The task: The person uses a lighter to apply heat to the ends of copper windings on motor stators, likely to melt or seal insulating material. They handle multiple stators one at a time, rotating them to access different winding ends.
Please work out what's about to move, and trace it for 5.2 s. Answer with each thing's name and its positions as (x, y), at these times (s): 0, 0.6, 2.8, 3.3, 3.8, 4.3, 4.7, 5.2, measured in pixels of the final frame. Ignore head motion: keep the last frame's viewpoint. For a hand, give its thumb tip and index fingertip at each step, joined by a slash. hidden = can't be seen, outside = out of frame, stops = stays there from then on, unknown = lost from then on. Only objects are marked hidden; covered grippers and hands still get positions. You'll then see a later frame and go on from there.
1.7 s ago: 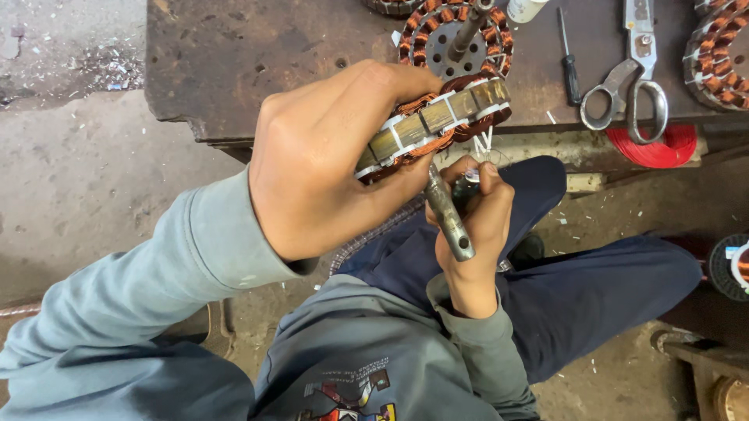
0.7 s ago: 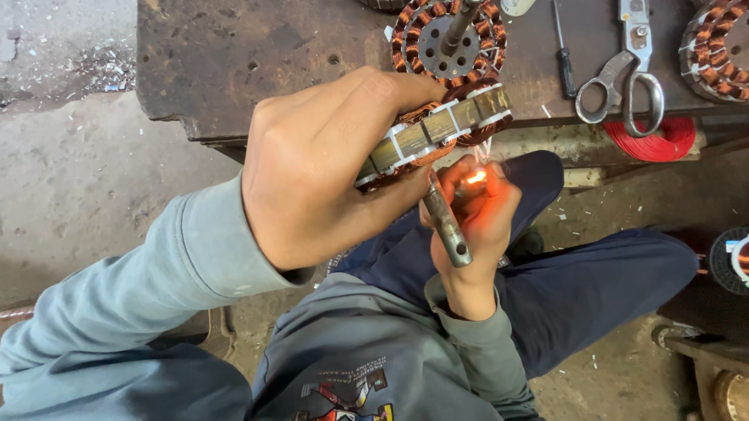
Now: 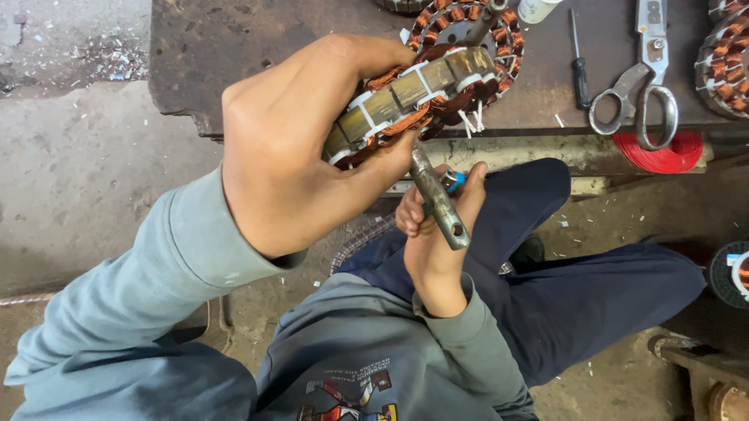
copper-wound motor stator with shaft: (405, 105) (327, 68) hidden hidden hidden hidden hidden hidden
copper-wound motor stator with shaft: hidden hidden outside outside outside (529, 19) (535, 36) (520, 35)
green lighter with blue button: (448, 185) (461, 182) (409, 176) (393, 194) (626, 157) (537, 208) (537, 209) (534, 215)
left hand: (398, 127)/(391, 70) (313, 48)/(290, 9) outside outside outside (450, 90)/(323, 5) (455, 91)/(345, 6) (446, 77)/(367, 5)
right hand: (488, 171)/(426, 198) (498, 159)/(448, 187) (420, 147)/(401, 178) (399, 168)/(388, 190) (720, 137)/(568, 172) (578, 189)/(537, 187) (590, 201)/(559, 201) (567, 201)/(543, 197)

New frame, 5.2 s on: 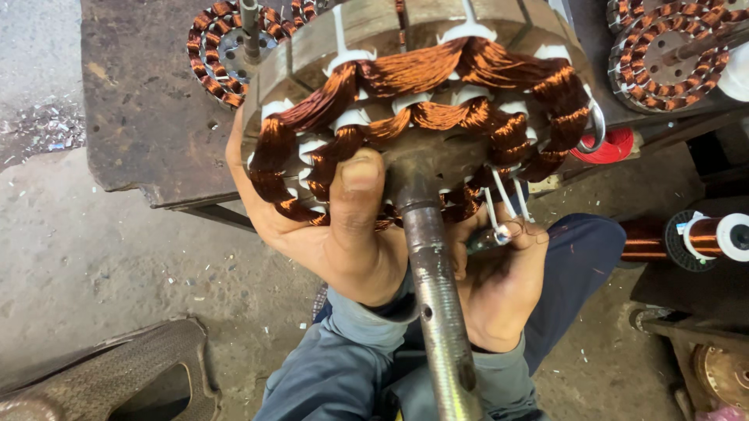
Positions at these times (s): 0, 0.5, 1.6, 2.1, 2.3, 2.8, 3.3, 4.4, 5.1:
copper-wound motor stator with shaft: (418, 113) (424, 114) (437, 123) (484, 139) (493, 143) (496, 142) (458, 140) (398, 124) (398, 121)
green lighter with blue button: (490, 239) (487, 238) (553, 237) (530, 243) (536, 245) (538, 245) (605, 248) (537, 225) (525, 233)
left hand: (355, 171)/(280, 101) (359, 168)/(295, 110) (402, 171)/(297, 93) (460, 182)/(356, 116) (467, 181)/(365, 121) (462, 183)/(362, 122) (433, 192)/(325, 132) (367, 173)/(253, 120) (369, 172)/(253, 124)
right hand: (516, 221)/(495, 220) (513, 231)/(507, 227) (606, 209)/(529, 251) (576, 219)/(522, 229) (577, 217)/(525, 237) (576, 224)/(526, 234) (690, 247)/(608, 248) (588, 198)/(509, 240) (555, 209)/(494, 246)

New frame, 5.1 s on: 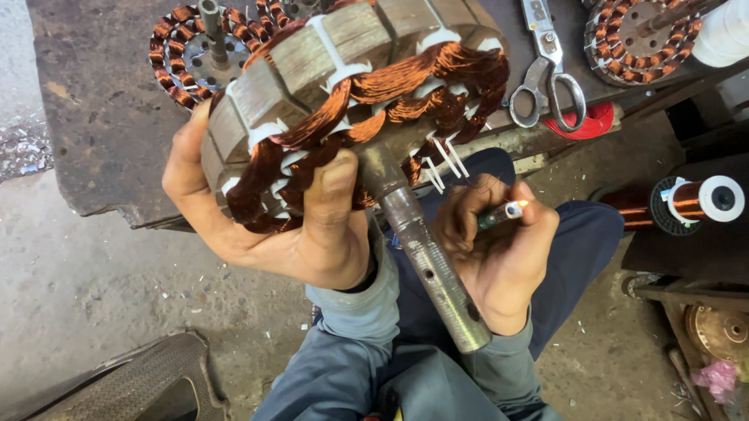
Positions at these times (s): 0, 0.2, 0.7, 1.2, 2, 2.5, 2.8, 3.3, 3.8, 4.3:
copper-wound motor stator with shaft: (356, 112) (356, 112) (373, 116) (403, 109) (426, 110) (417, 109) (411, 110) (433, 120) stops
green lighter with blue button: (501, 214) (502, 217) (482, 195) (494, 213) (494, 229) (499, 229) (512, 195) (491, 219) stops
left hand: (330, 166)/(208, 129) (332, 162)/(208, 124) (349, 160)/(232, 115) (384, 125)/(303, 79) (405, 126)/(322, 73) (394, 116)/(313, 68) (390, 125)/(309, 69) (413, 134)/(343, 76) (420, 131)/(346, 70) (419, 133)/(342, 69)
right hand: (528, 187)/(472, 230) (532, 190)/(473, 234) (535, 163)/(464, 207) (534, 188)/(470, 205) (525, 206)/(475, 219) (540, 193)/(478, 221) (595, 179)/(486, 200) (528, 189)/(490, 194) (469, 211)/(517, 190) (470, 201)/(510, 189)

